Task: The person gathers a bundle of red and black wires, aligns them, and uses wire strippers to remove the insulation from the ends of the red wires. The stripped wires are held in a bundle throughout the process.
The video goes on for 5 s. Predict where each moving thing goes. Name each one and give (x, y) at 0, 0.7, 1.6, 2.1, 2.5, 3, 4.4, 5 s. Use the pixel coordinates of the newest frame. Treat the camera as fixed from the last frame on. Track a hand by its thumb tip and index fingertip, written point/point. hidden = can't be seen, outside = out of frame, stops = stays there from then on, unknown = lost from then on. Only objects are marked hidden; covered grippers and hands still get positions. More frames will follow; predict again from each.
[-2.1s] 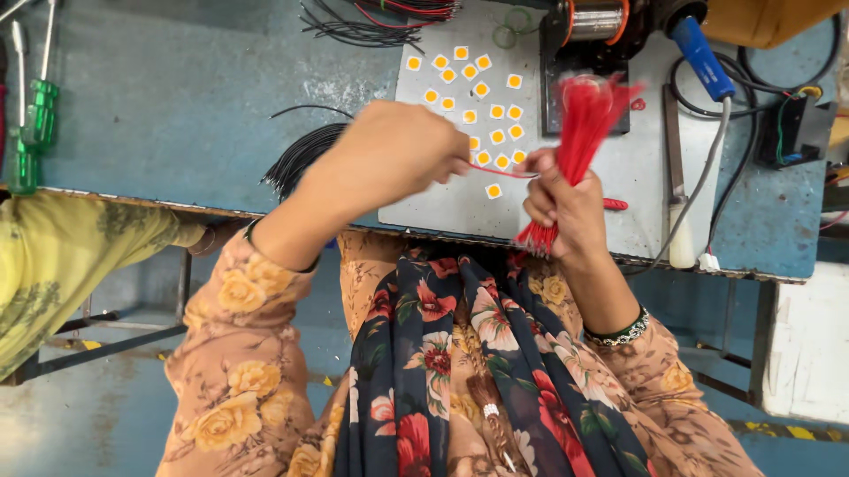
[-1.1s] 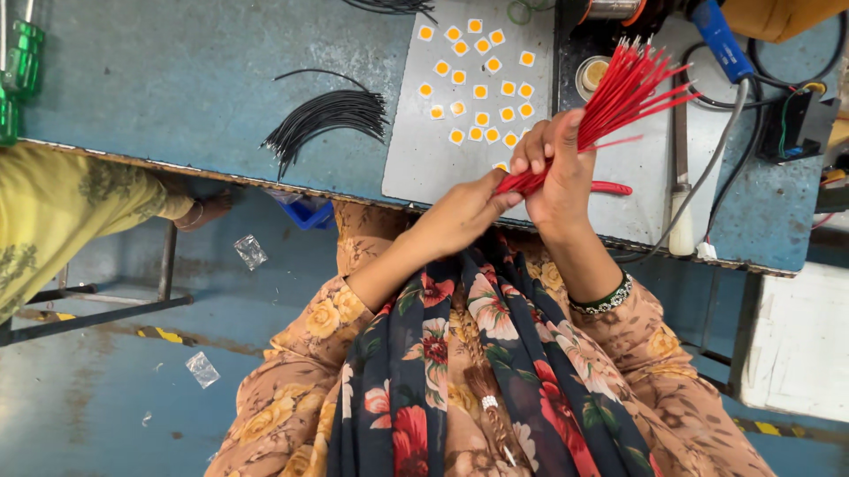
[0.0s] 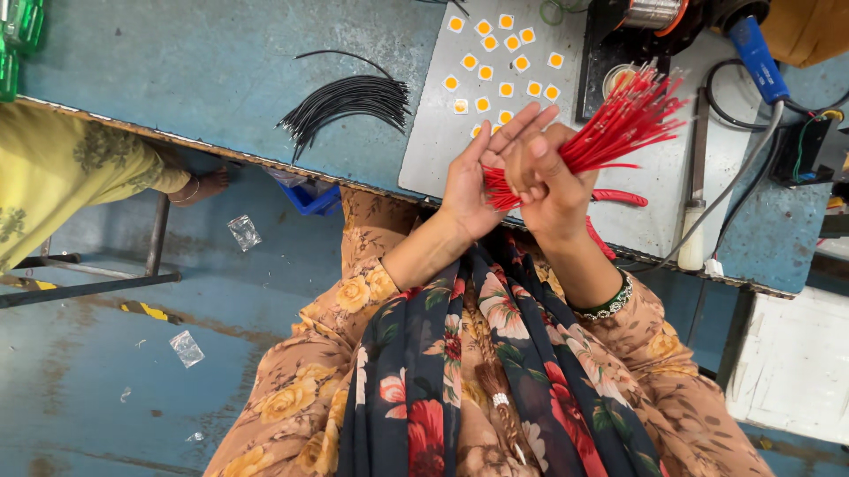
bundle of red wires: (577, 152) (589, 180) (565, 141) (520, 165) (505, 172) (498, 188) (509, 211) (498, 211)
red-handled wire strippers: (597, 213) (597, 213) (597, 213) (597, 213) (597, 213) (597, 213) (597, 213) (573, 210)
left hand: (484, 123)/(540, 112) (504, 127)/(562, 122) (462, 97)/(514, 93) (503, 150)/(512, 133) (491, 157)/(505, 136) (461, 181)/(467, 171) (512, 222)/(491, 207) (511, 219)/(512, 230)
right hand: (542, 138)/(547, 167) (568, 151)/(565, 190) (522, 155)/(543, 183) (511, 197)/(530, 199) (499, 198)/(514, 198) (507, 208)/(529, 205) (513, 227)/(532, 217) (557, 234)/(596, 181)

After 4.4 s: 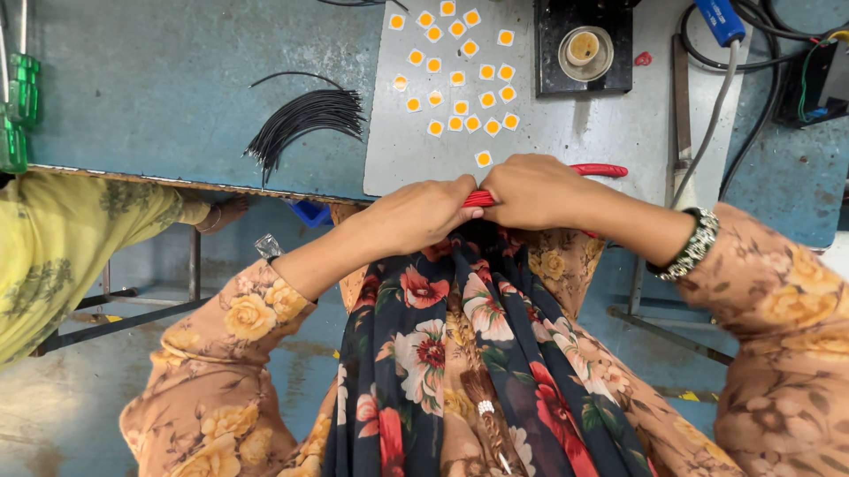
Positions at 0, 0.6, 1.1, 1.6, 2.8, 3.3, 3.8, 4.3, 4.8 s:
bundle of red wires: (478, 200) (460, 203) (451, 202) (453, 213) (450, 205) (453, 214) (437, 210) stops
red-handled wire strippers: (580, 188) (554, 186) (544, 230) (517, 234) (486, 215) (495, 238) (519, 232) (497, 224) (499, 226)
left hand: (478, 212)/(458, 198) (473, 209)/(479, 220) (474, 206)/(482, 213) (479, 218)/(480, 207) (472, 212)/(474, 210) (474, 221)/(469, 227) (460, 214)/(468, 213) stops
right hand: (485, 216)/(507, 202) (542, 214)/(573, 151) (543, 233)/(538, 191) (515, 247)/(512, 211) (519, 182)/(468, 178) (517, 253)/(459, 234) (500, 230)/(501, 192) (481, 229)/(481, 190) (484, 231)/(482, 195)

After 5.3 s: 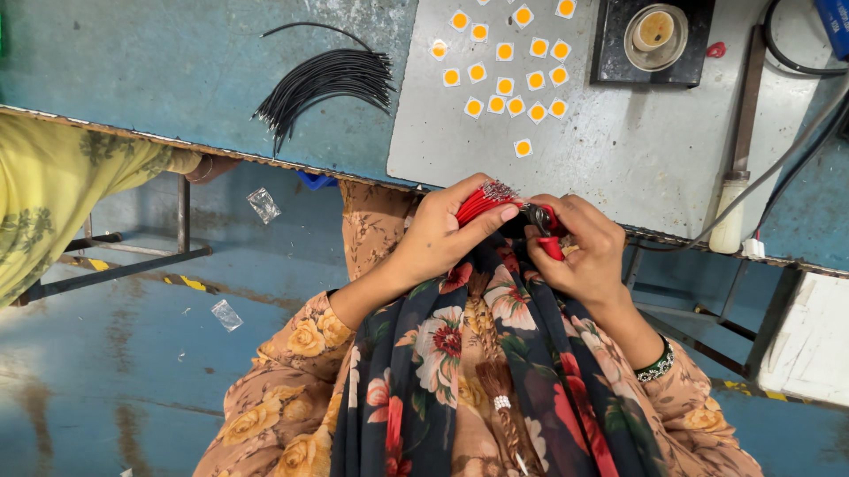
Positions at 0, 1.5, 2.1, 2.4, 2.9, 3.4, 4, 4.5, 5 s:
red-handled wire strippers: (547, 228) (550, 226) (554, 228) (555, 228) (559, 226) (561, 225) (561, 224) (568, 219) (560, 225)
left hand: (509, 214)/(508, 206) (514, 220)/(515, 203) (515, 223)/(517, 208) (516, 224)/(518, 210) stops
right hand: (531, 232)/(532, 200) (542, 240)/(531, 196) (548, 242)/(536, 199) (548, 240)/(537, 205) (554, 241)/(539, 199) (555, 243)/(540, 193) (550, 240)/(543, 196) (556, 229)/(547, 196) (554, 240)/(540, 196)

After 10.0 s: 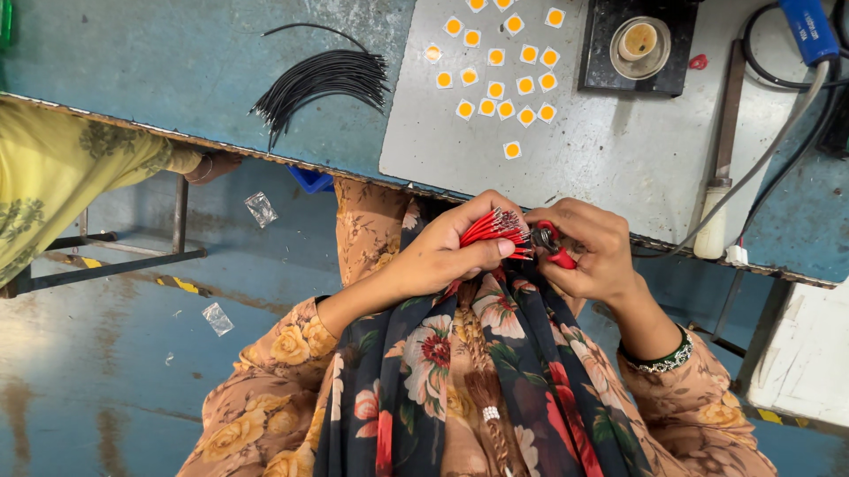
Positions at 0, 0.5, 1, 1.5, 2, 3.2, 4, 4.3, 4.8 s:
red-handled wire strippers: (550, 242) (549, 242) (552, 243) (557, 243) (583, 271) (548, 268) stops
left hand: (509, 247)/(519, 229) (510, 247)/(519, 230) (510, 248)/(521, 229) (514, 246)/(516, 227) (513, 241)/(509, 216) (515, 235)/(508, 209) (514, 236)/(507, 215) stops
right hand: (544, 254)/(530, 216) (542, 254)/(531, 214) (546, 249)/(538, 219) (551, 254)/(542, 213) (565, 291)/(544, 262) (537, 280)/(515, 277) (529, 283)/(515, 274) stops

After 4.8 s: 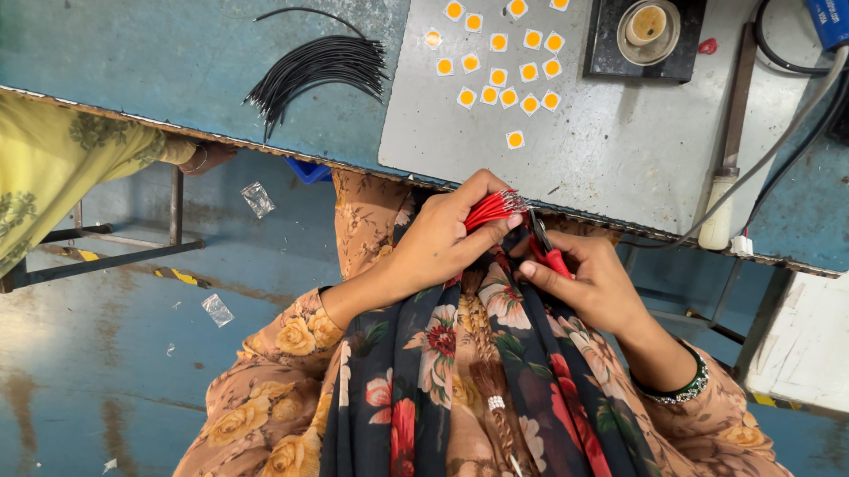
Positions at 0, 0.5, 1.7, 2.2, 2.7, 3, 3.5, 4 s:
left hand: (514, 221)/(505, 205) (511, 219)/(505, 197) (500, 231)/(515, 200) (511, 221)/(505, 199) (511, 213)/(506, 205) (513, 215)/(504, 207) (510, 224)/(505, 209) (496, 227)/(504, 206)

